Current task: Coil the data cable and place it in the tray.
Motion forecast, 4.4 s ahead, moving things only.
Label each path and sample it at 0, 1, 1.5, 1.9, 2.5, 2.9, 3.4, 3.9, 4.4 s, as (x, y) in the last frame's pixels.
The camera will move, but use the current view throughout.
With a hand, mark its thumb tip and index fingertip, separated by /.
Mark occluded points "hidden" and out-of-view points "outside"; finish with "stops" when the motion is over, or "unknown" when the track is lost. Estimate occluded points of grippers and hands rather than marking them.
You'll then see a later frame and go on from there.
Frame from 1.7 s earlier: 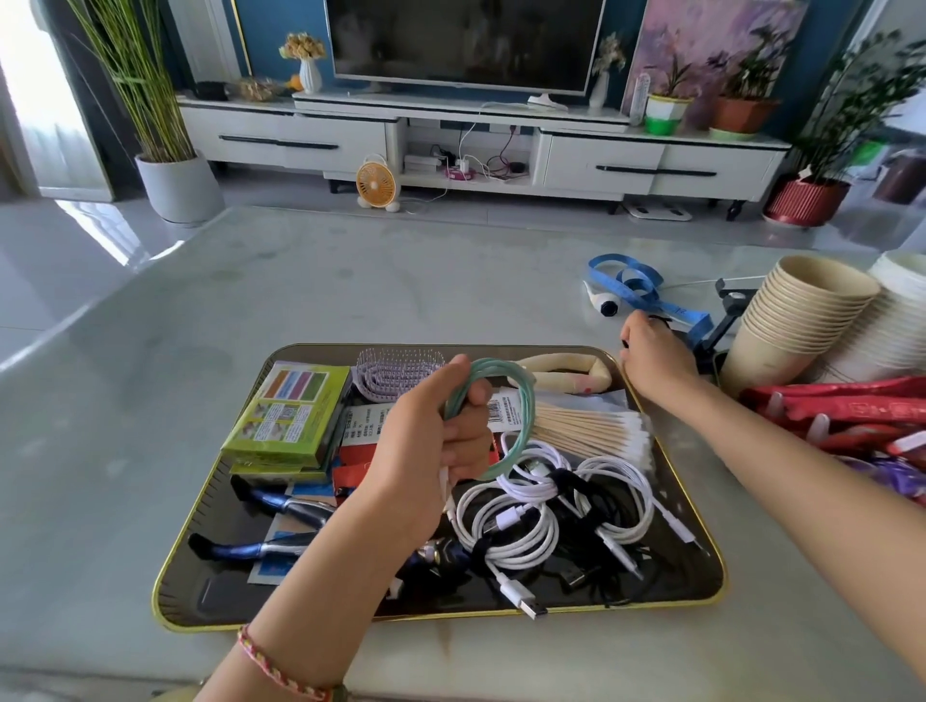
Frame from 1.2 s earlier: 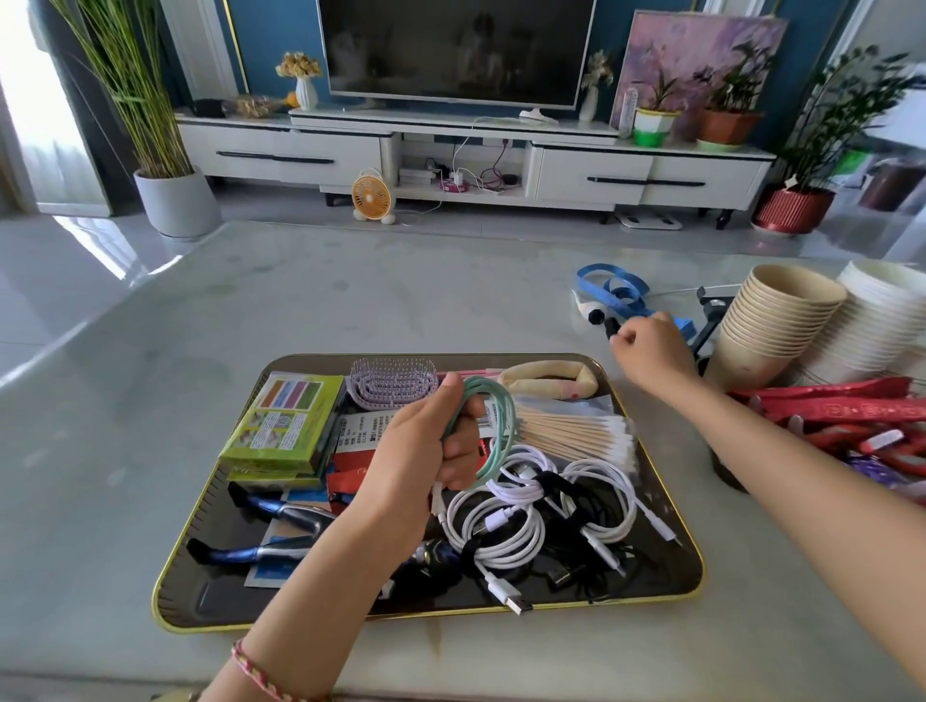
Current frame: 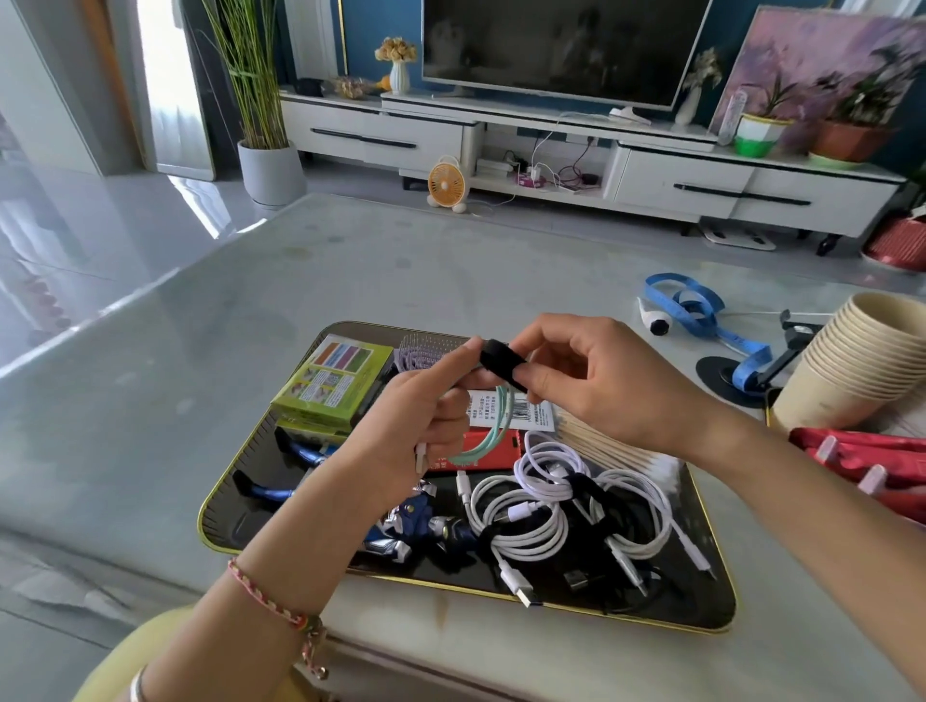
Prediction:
mint green data cable: (485, 423) (433, 352) (438, 365) (434, 371) (447, 388) (451, 390) (490, 416) (504, 416) (507, 441)
black velcro strap: (502, 362) (504, 347) (478, 355) (471, 364) (458, 389) (469, 435) (468, 425) (476, 426) (491, 389)
left hand: (483, 346)/(503, 385) (459, 338)/(425, 385) (455, 341)/(405, 376) (441, 339)/(398, 375) (416, 321)/(442, 402) (429, 339)/(416, 400) (476, 362)/(449, 430) (490, 379)/(454, 443) (515, 396)/(467, 453)
right hand: (504, 370)/(500, 371) (569, 326)/(565, 332) (580, 349)/(593, 276) (467, 386)/(476, 393) (450, 374)/(435, 410) (446, 405)/(462, 432) (456, 437)/(454, 375) (467, 442)/(459, 448) (484, 386)/(484, 369)

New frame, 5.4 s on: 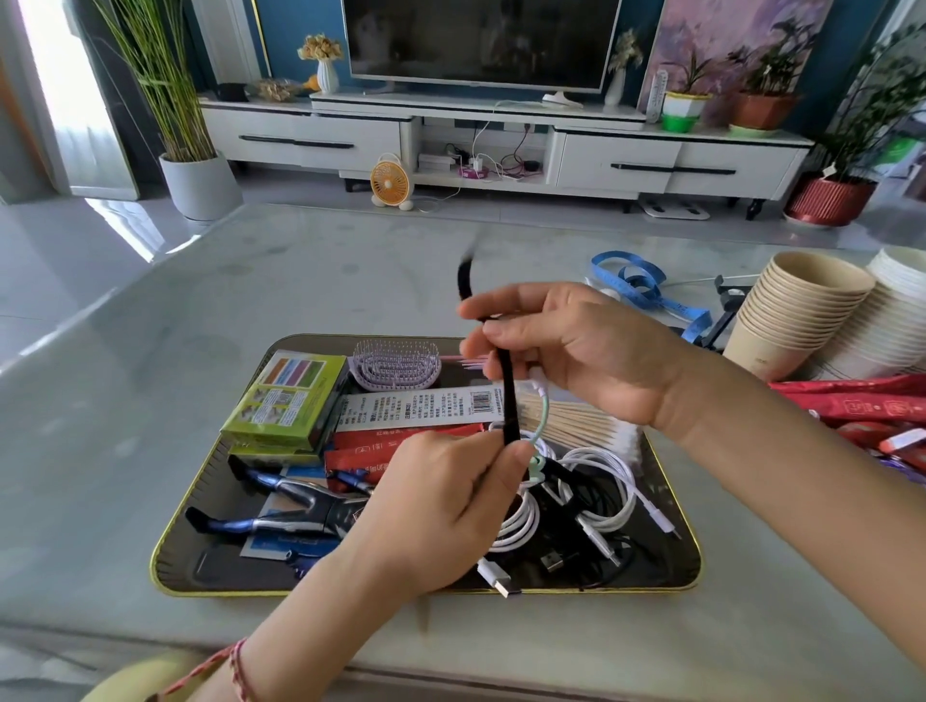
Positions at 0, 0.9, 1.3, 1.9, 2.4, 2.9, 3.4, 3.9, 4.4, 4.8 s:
mint green data cable: (532, 431) (441, 455) (462, 473) (500, 450) (487, 453) (492, 465) (493, 460) (490, 445) (486, 447) (467, 461)
black velcro strap: (505, 369) (473, 426) (481, 452) (478, 464) (463, 447) (469, 415) (488, 408) (485, 366) (483, 364) (455, 398)
left hand: (526, 437)/(481, 489) (407, 368)/(406, 437) (446, 373)/(431, 423) (478, 375)/(471, 436) (448, 361)/(450, 400) (458, 365)/(458, 400) (486, 390)/(480, 405) (462, 378)/(456, 416) (443, 364)/(439, 411) (426, 377)/(428, 416)
right hand: (481, 337)/(454, 320) (438, 417)/(424, 408) (461, 442)/(444, 437) (463, 432)/(458, 397) (446, 443)/(452, 448) (499, 459)/(453, 462) (451, 429)/(434, 428) (465, 342)/(471, 293) (483, 317)/(480, 316) (483, 382)/(465, 375)

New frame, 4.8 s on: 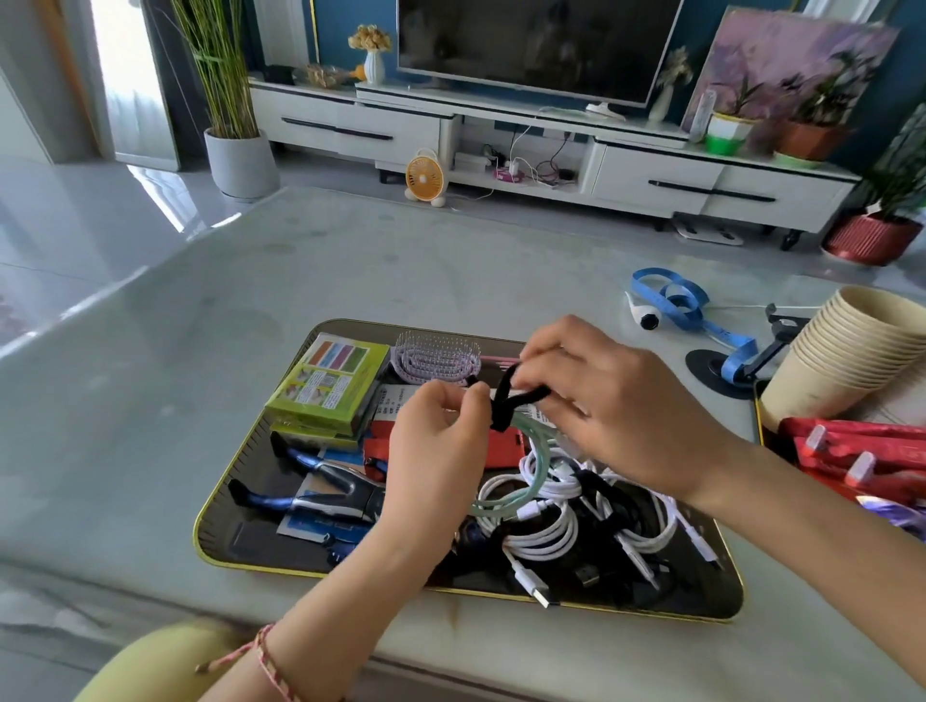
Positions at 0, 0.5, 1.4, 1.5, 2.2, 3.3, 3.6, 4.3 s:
mint green data cable: (514, 463) (519, 461) (506, 447) (514, 436) (539, 478) (509, 470) (486, 463) (517, 467)
black velcro strap: (506, 398) (527, 391) (480, 416) (491, 419) (515, 409) (516, 421) (485, 411) (512, 410)
left hand: (478, 374)/(478, 413) (479, 370)/(479, 413) (494, 369)/(461, 392) (499, 369)/(469, 398) (507, 368)/(510, 395) (478, 367)/(475, 407) (454, 365)/(445, 406) (495, 380)/(488, 416)
right hand: (538, 386)/(518, 376) (542, 343)/(507, 342) (517, 413)/(486, 408) (529, 384)/(520, 339) (505, 427)/(480, 412) (514, 392)/(505, 389) (490, 410)/(475, 393) (494, 419)/(498, 405)

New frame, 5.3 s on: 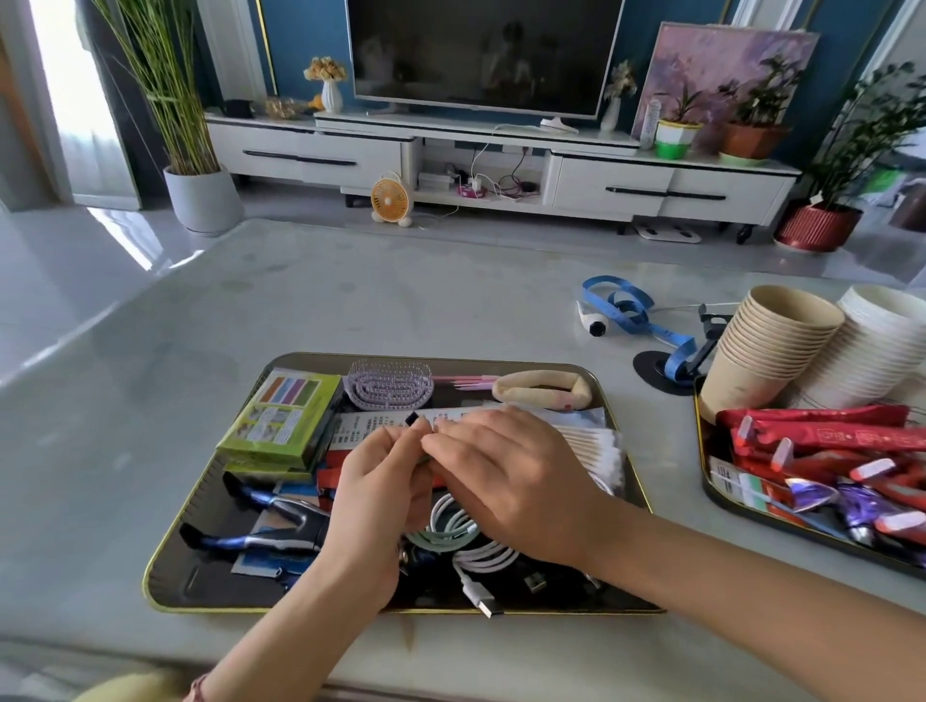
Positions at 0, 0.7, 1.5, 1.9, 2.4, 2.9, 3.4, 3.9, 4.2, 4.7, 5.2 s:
mint green data cable: (443, 518) (447, 490) (473, 483) (470, 487) stops
black velcro strap: (415, 421) (439, 436) (462, 436) (456, 447) (449, 461) stops
white tube with black cap: (590, 318) (590, 318) (590, 318) (590, 318) (590, 318) (577, 316) (570, 311) (433, 393) (437, 410) (429, 375) (429, 375)
dark gold-rimmed tray: (418, 478) (418, 478) (418, 478) (418, 478) (418, 478) (418, 478) (418, 478) (418, 478) (418, 478) (410, 480) (396, 436)
left hand: (423, 419)/(421, 452) (422, 402)/(436, 450) (392, 389)/(419, 403) (447, 435)/(464, 420) (445, 385)/(456, 374) (451, 382)/(460, 365) (410, 352)/(421, 344) (355, 352)/(371, 337) (450, 430)/(451, 398) (539, 632)/(502, 501) (511, 560)/(474, 461)
right hand: (441, 443)/(432, 420) (441, 440)/(435, 407) (472, 429)/(451, 425) (433, 518)/(430, 449) (553, 362)/(547, 338) (567, 332)/(582, 300) (587, 306)/(592, 293) (456, 393)/(439, 375) (465, 405)/(441, 387) (582, 353)/(561, 348) (607, 349)/(605, 324)

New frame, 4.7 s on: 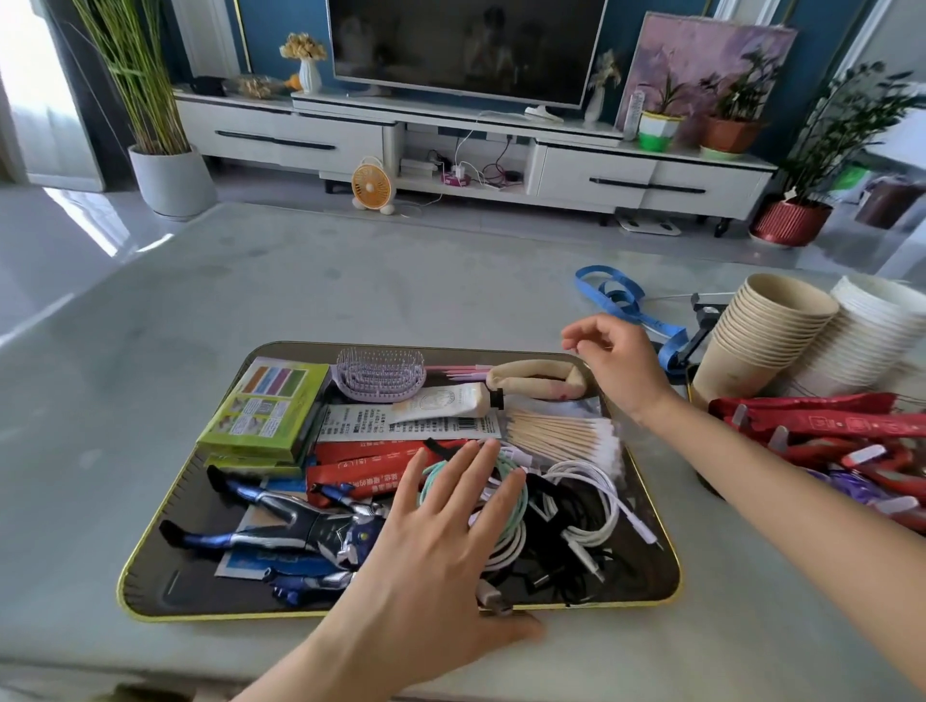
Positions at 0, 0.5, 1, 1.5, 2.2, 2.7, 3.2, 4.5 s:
blue measuring tape: (618, 298) (618, 298) (606, 286) (583, 299) (452, 462) (581, 445) (550, 491) (591, 514)
dark gold-rimmed tray: (408, 472) (392, 427) stops
left hand: (547, 625)/(504, 493) (516, 552)/(473, 452) (523, 480)/(488, 372) (479, 380)/(485, 352) (399, 319)/(409, 333) (510, 389)/(586, 461) (412, 321)/(446, 340) (386, 324)/(454, 337)
right hand: (581, 341)/(561, 335) (604, 337)/(601, 312) (632, 339)/(639, 308) (601, 293)/(577, 280) (473, 395)/(457, 414) (515, 256)/(511, 302) (558, 517)/(495, 467) (438, 425)/(427, 388)

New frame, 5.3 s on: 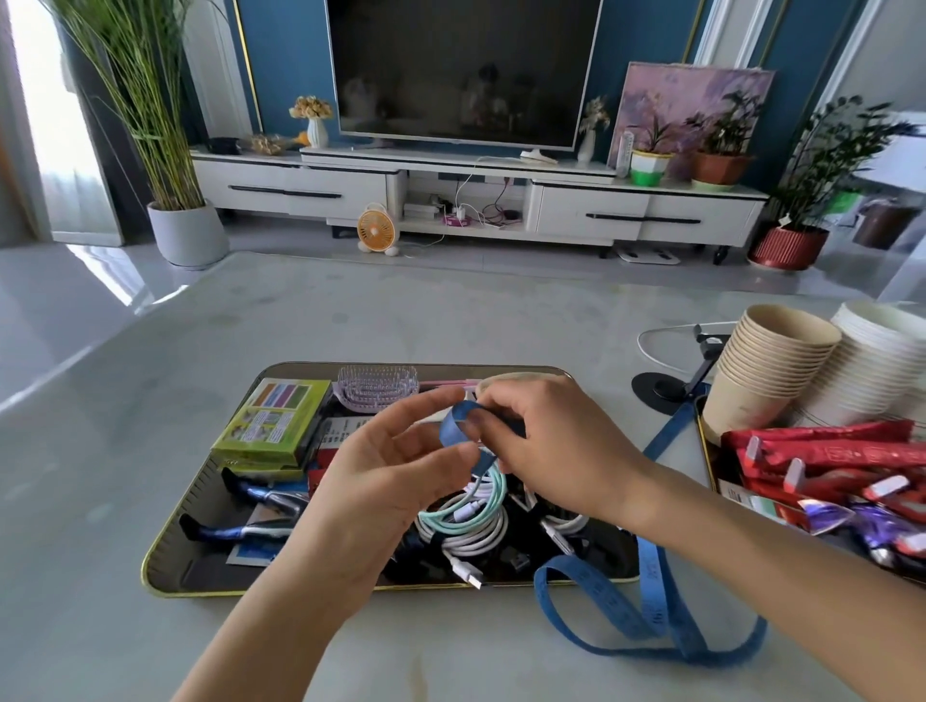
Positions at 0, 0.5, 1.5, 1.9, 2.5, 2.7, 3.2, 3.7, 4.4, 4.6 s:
blue measuring tape: (644, 579) (627, 584) (619, 559) (620, 552) (631, 572) (638, 570) (643, 599) (664, 631) (649, 649) (649, 634)
left hand: (487, 460)/(479, 402) (474, 430)/(459, 373) (455, 439)/(461, 391) (443, 412)/(474, 403) (453, 426)/(483, 419) (442, 408)/(466, 420) (429, 415)/(454, 428) (450, 446)/(471, 453) (468, 473)/(472, 457) (470, 450)/(487, 445)
right hand: (465, 407)/(478, 437) (456, 400)/(464, 443) (458, 429)/(443, 410) (460, 410)/(455, 407) (463, 445)/(436, 419) (453, 429)/(449, 411) (437, 462)/(413, 404) (444, 485)/(425, 458) (451, 478)/(424, 457) (439, 468)/(458, 442)

